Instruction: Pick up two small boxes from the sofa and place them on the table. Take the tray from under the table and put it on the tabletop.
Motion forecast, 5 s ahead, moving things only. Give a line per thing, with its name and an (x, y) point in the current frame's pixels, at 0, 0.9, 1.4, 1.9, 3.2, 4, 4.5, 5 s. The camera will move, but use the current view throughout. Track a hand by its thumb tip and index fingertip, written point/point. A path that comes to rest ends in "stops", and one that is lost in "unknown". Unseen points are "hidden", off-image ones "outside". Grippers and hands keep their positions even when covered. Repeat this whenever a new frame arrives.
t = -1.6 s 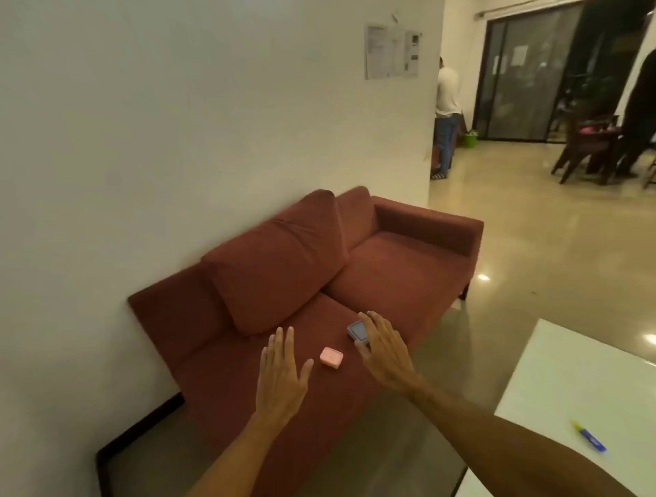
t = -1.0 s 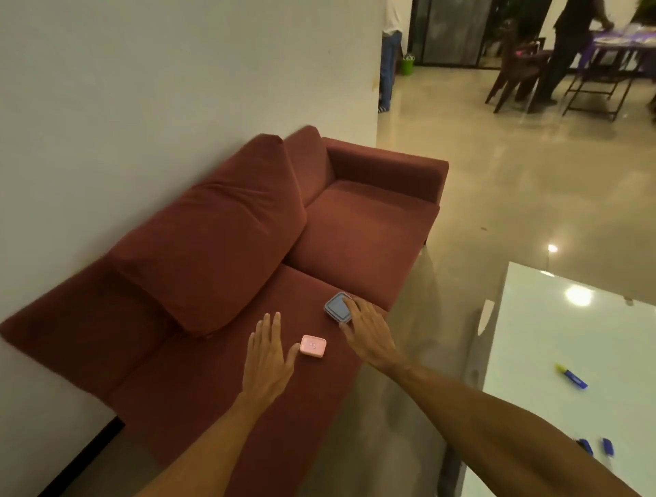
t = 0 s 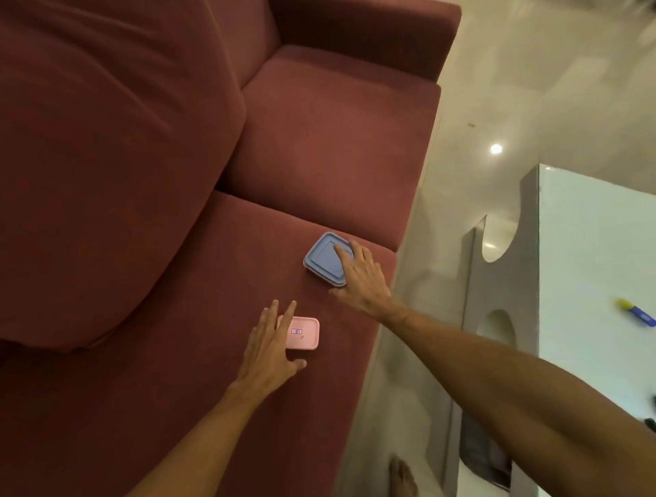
small pink-lidded box: (301, 333) (333, 312) (562, 306) (648, 343) (609, 370) stops
square blue-lidded box: (330, 258) (381, 266) (641, 321) outside (639, 450) stops
grey perforated tray: (485, 451) (485, 451) (485, 451) (485, 451) (485, 451) (485, 451) (481, 413) (472, 409)
left hand: (308, 362)/(290, 300) (347, 329)/(326, 301) (581, 330)/(556, 298) outside/(641, 332) (620, 420)/(623, 381) (465, 409)/(471, 394) (473, 380)/(466, 357) (460, 370)/(462, 351)
right hand: (332, 292)/(339, 245) (372, 299)/(398, 247) (614, 343)/outside outside outside (475, 459)/(476, 460) (479, 465)/(485, 477) (462, 474)/(472, 471)

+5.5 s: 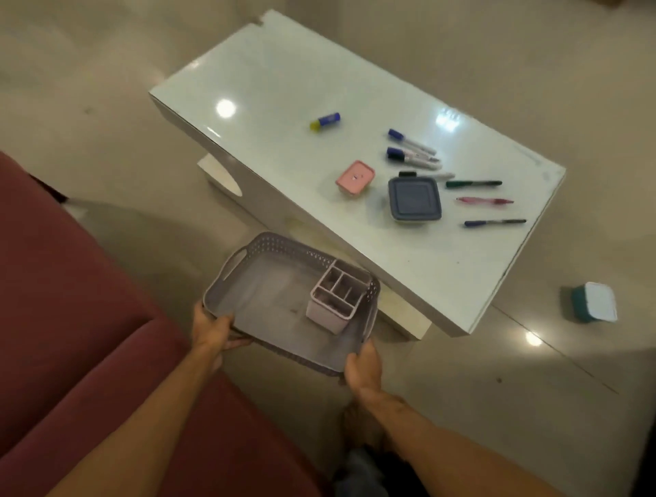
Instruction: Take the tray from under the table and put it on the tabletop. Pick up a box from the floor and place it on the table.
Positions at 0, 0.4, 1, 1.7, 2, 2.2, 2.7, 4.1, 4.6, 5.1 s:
grey perforated tray: (290, 302) (261, 233) (263, 138) (290, 128) stops
pink divided pen holder: (337, 297) (325, 212) (310, 131) (326, 125) stops
teal box with white lid: (594, 302) (594, 302) (594, 302) (594, 302) (594, 302) (594, 302) (594, 302) (594, 302) (596, 297) (614, 279)
left hand: (231, 321)/(218, 300) (174, 265)/(148, 238) (190, 125)/(181, 105) (230, 119)/(227, 102) (234, 113)/(226, 102) (227, 112)/(217, 113) (353, 110)/(351, 105) (631, 258)/(627, 241) (580, 283)/(580, 269) (594, 269)/(596, 251)
right hand: (351, 353)/(350, 341) (344, 294)/(342, 274) (297, 191)/(304, 176) (310, 172)/(315, 164) (311, 168)/(315, 161) (307, 152)/(323, 154) (387, 139)/(407, 131) (653, 295)/outside (585, 305)/(619, 301) (597, 289)/(640, 282)

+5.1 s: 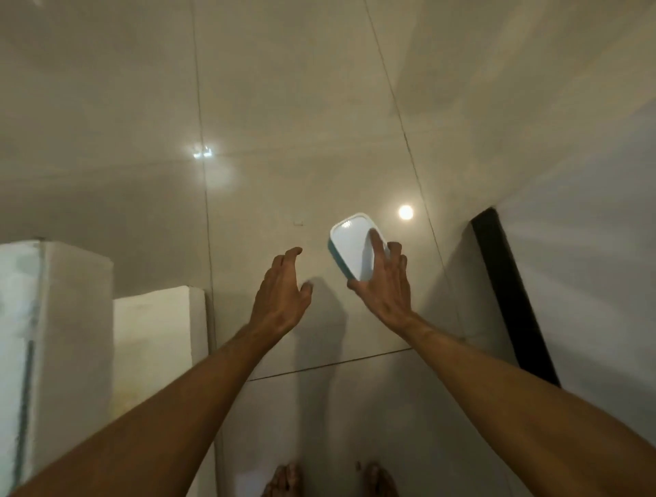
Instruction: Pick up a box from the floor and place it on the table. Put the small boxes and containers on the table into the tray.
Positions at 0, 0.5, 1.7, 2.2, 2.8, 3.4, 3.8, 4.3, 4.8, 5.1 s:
teal box with white lid: (355, 247) outside outside outside stops

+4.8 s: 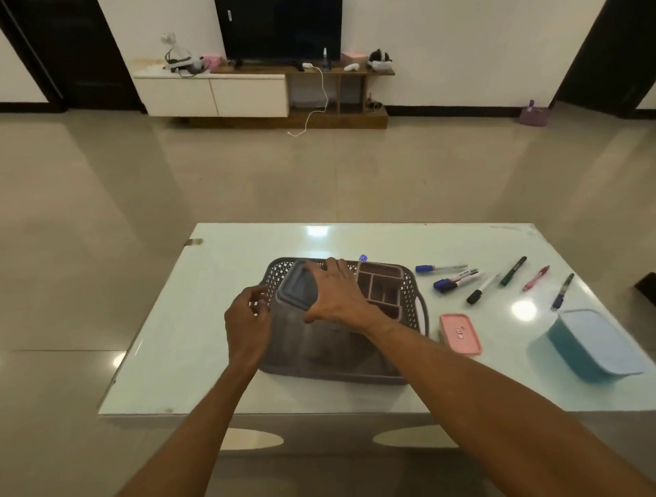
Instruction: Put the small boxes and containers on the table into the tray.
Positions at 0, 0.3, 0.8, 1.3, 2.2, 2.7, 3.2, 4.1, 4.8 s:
small pink-lidded box: (460, 335) (460, 335) (460, 335) (460, 335) (456, 331) (384, 279) (288, 331) (280, 350) (280, 350)
left hand: (259, 302)/(266, 289) (254, 289)/(260, 281) (254, 285)/(259, 275) (306, 291)/(310, 283) (357, 312)/(361, 304) (291, 302)/(297, 292) (238, 310)/(246, 301) (253, 307)/(259, 298) (392, 307)/(396, 294)
right hand: (302, 322)/(308, 265) (300, 316)/(298, 273) (295, 315)/(290, 272) (354, 292)/(359, 262) (449, 337)/(467, 319) (379, 287)/(385, 258) (294, 339)/(301, 320) (293, 328)/(292, 316) (459, 308)/(455, 298)

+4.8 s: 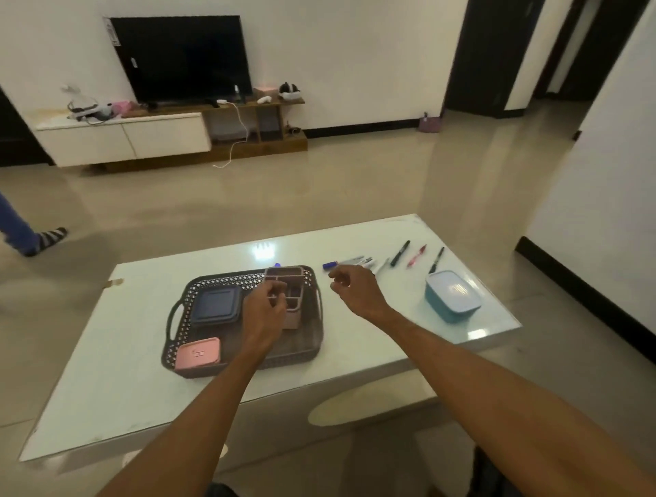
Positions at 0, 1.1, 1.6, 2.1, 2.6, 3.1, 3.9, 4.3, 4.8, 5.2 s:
teal box with white lid: (452, 295) (432, 279) (293, 258) (226, 316) (259, 329) (273, 330) (284, 328) stops
left hand: (280, 296)/(283, 285) (320, 297)/(323, 291) (226, 304)/(228, 295) (179, 328)/(186, 315) (198, 327)/(201, 316) (210, 323)/(214, 312) (225, 319)/(228, 308) (247, 310)/(250, 300) (314, 291)/(318, 284) (346, 272)/(350, 268)
right hand: (334, 286)/(331, 279) (422, 293)/(453, 275) (282, 275)/(311, 245) (210, 336)/(244, 299) (264, 359)/(265, 314) (273, 343)/(279, 319) (304, 328)/(295, 312) (304, 305)/(297, 292) (384, 281)/(375, 273) (392, 278)/(380, 267)

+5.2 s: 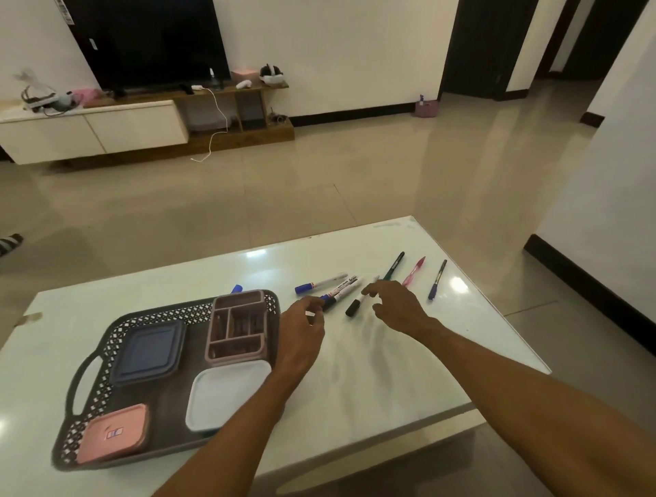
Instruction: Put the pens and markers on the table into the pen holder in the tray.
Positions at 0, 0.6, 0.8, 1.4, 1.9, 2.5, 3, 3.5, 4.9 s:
white marker with black cap: (361, 299) (356, 300) (353, 288) (228, 317) (202, 290) (217, 293) (198, 299) stops
labelled marker with black cap: (341, 294) (341, 294) (341, 294) (341, 294) (341, 294) (341, 294) (338, 296) (334, 298) (217, 297)
left hand: (317, 309)/(323, 302) (321, 298)/(328, 292) (314, 301)/(321, 294) (194, 338)/(201, 326) (180, 321)/(187, 311) (197, 310)/(205, 302) (215, 298)/(223, 291) (258, 295)/(265, 288) (202, 303)/(211, 296)
right hand: (381, 309)/(366, 293) (374, 307)/(360, 298) (374, 294)/(358, 285) (254, 302)/(255, 300) (244, 278)/(243, 275) (255, 291)/(256, 281) (318, 286)/(308, 283) (347, 302)/(335, 295) (265, 288)/(257, 276)

